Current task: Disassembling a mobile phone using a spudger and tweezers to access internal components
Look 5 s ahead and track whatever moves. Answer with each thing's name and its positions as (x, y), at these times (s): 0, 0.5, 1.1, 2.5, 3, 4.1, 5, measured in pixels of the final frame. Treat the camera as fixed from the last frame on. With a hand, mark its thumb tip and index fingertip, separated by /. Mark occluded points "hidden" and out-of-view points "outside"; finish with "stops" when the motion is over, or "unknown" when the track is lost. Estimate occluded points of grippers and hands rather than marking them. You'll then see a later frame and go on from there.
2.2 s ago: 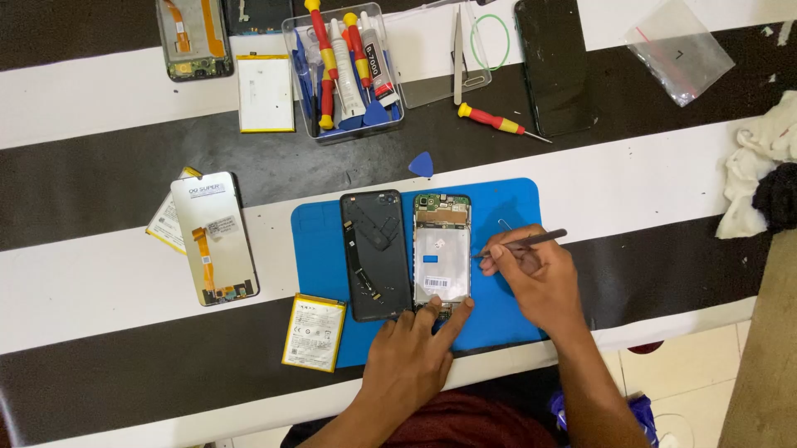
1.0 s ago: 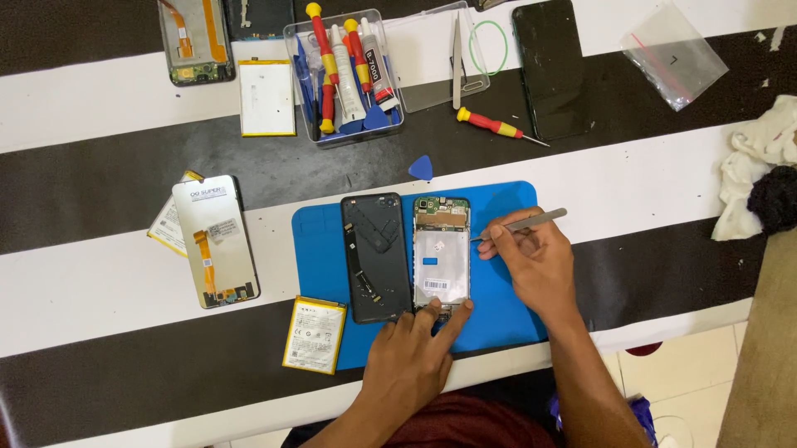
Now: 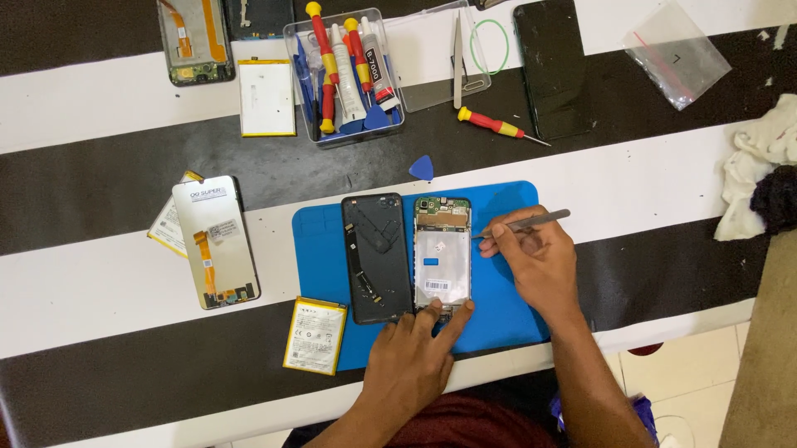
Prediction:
metal tweezers: (523, 224) (524, 220) (523, 224) (536, 240) (529, 310) (527, 273) (527, 273)
left hand: (446, 348)/(467, 304) (448, 348)/(466, 304) (447, 348)/(467, 305) (440, 344)/(460, 303) (421, 338)/(429, 314) (400, 344)/(407, 325) (400, 345)/(409, 323)
right hand: (498, 226)/(496, 227) (497, 220)/(498, 222) (495, 223)/(493, 223) (504, 240)/(503, 240) (499, 315)/(497, 308) (453, 338)/(450, 320) (430, 331)/(427, 306)

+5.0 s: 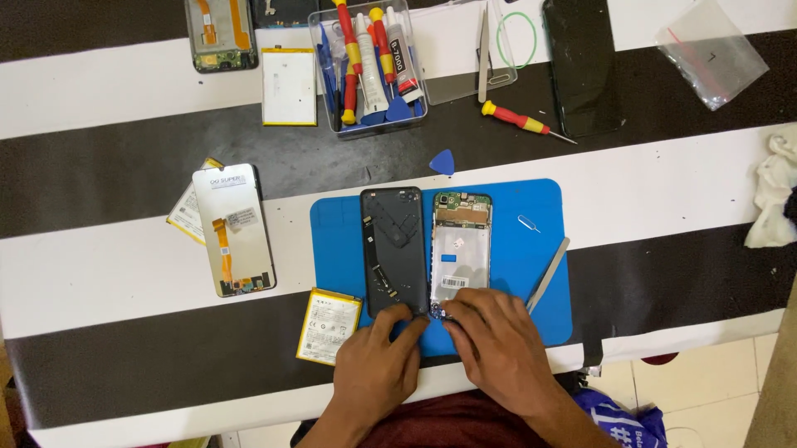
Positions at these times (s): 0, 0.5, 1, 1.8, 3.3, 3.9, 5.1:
metal tweezers: (548, 275) (548, 275) (548, 275) (548, 275) (557, 272) (514, 326) (519, 327)
left hand: (415, 341)/(424, 319) (413, 340)/(431, 314) (414, 343)/(431, 316) (423, 340)/(442, 307) (421, 339)/(442, 309) (444, 327)/(445, 312) (454, 321)/(458, 309)
right hand: (446, 328)/(444, 302) (460, 325)/(462, 304) (461, 323)/(463, 308) (468, 319)/(458, 295) (539, 289)/(568, 284) (497, 332)/(495, 322) (501, 328)/(503, 320)

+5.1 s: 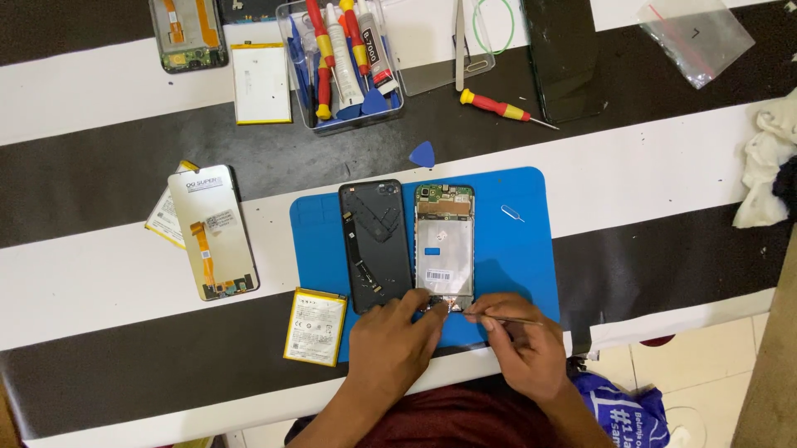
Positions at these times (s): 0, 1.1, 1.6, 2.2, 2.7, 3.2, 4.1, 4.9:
metal tweezers: (504, 319) (515, 310) (515, 267) stops
left hand: (441, 315)/(444, 303) (437, 323)/(438, 306) (419, 317)/(417, 301) (416, 316)/(414, 300) (416, 316)/(414, 304) (416, 314)/(414, 302) (422, 316)/(417, 308) (420, 322)/(420, 310)
right hand: (487, 320)/(488, 312) (498, 315)/(503, 306) (472, 322)/(477, 301) (450, 319)/(451, 300) stops

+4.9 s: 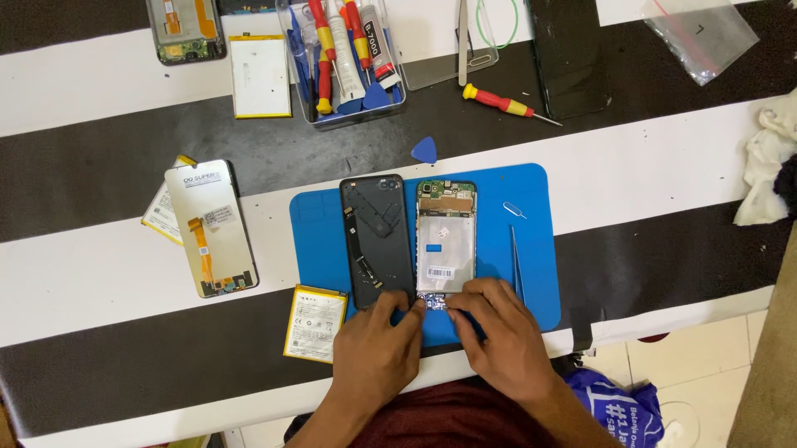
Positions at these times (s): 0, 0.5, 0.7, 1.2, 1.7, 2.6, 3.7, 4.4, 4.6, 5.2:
opened phone chassis: (446, 244) (446, 244) (446, 244) (446, 244) (446, 244) (446, 246) (459, 243) (464, 243) (467, 236) (438, 225)
black phone back cover: (376, 241) (376, 241) (376, 241) (376, 241) (376, 241) (376, 241) (376, 241) (368, 238) (362, 251) (355, 258)
small blue circuit board: (436, 301) (437, 301) (437, 300) (444, 302) (445, 301) (446, 300) (514, 304) stops
left hand: (420, 318)/(421, 306) (418, 317)/(419, 306) (416, 318)/(421, 304) (421, 319)/(429, 298) (438, 315)/(440, 299) (428, 316)/(440, 301) (414, 213)/(433, 174) (395, 219)/(407, 184) (391, 230)/(409, 196) (428, 248)/(439, 223)
right hand: (451, 312)/(447, 299) (442, 313)/(441, 287) (440, 309)/(439, 288) (471, 314)/(458, 298) (456, 312)/(452, 304) (454, 314)/(449, 296) (434, 324)/(500, 279) (460, 316)/(523, 257) (477, 308)/(525, 242) (484, 275)/(486, 210)

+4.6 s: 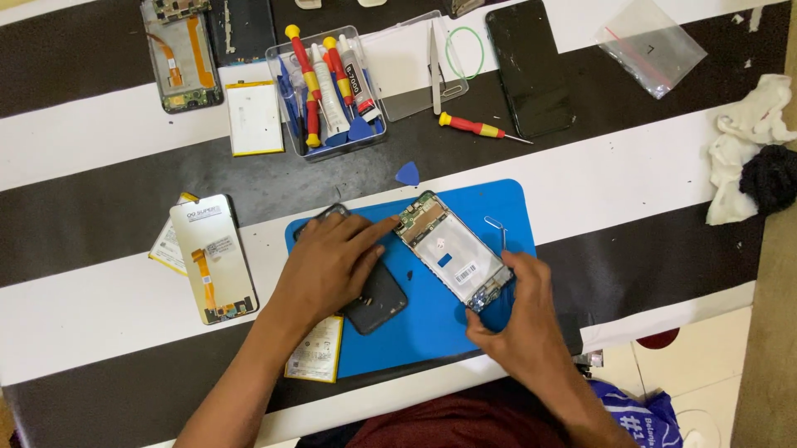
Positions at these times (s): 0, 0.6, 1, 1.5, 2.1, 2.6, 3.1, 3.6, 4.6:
opened phone chassis: (453, 251) (426, 242) (417, 237) stops
black phone back cover: (355, 271) (347, 279) (335, 274) stops
small blue circuit board: (484, 296) (484, 296) (462, 236) (454, 239) (450, 252) (450, 256) (452, 259) (454, 263) (457, 268)
left hand: (381, 250)/(396, 217) (416, 264)/(424, 240) (444, 263)/(459, 236) (448, 281)/(460, 238) (445, 285)/(459, 238) (442, 285)/(456, 238) (440, 284)/(440, 280) (440, 284)/(447, 277) (437, 296)/(459, 235)
right hand: (469, 320)/(508, 253) (472, 287)/(468, 226) (466, 281)/(473, 244) (470, 282)/(469, 245) (478, 265)/(465, 253) (472, 269)/(465, 253) (467, 275)/(461, 252) (473, 267)/(459, 261) (462, 293)/(473, 255)

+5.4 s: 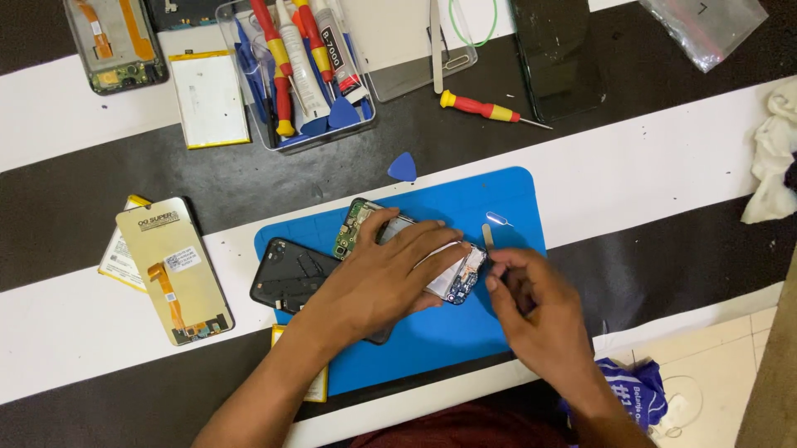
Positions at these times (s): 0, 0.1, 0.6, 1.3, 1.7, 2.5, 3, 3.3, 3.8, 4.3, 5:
right hand: (490, 284)/(491, 257) (491, 279)/(490, 257) (482, 278)/(492, 254) (471, 293)/(487, 239) (467, 290)/(482, 239) (472, 286)/(478, 244) (481, 284)/(473, 260) (476, 284)/(472, 255) (468, 292)/(472, 244) (461, 287)/(470, 245) (469, 285)/(470, 252)

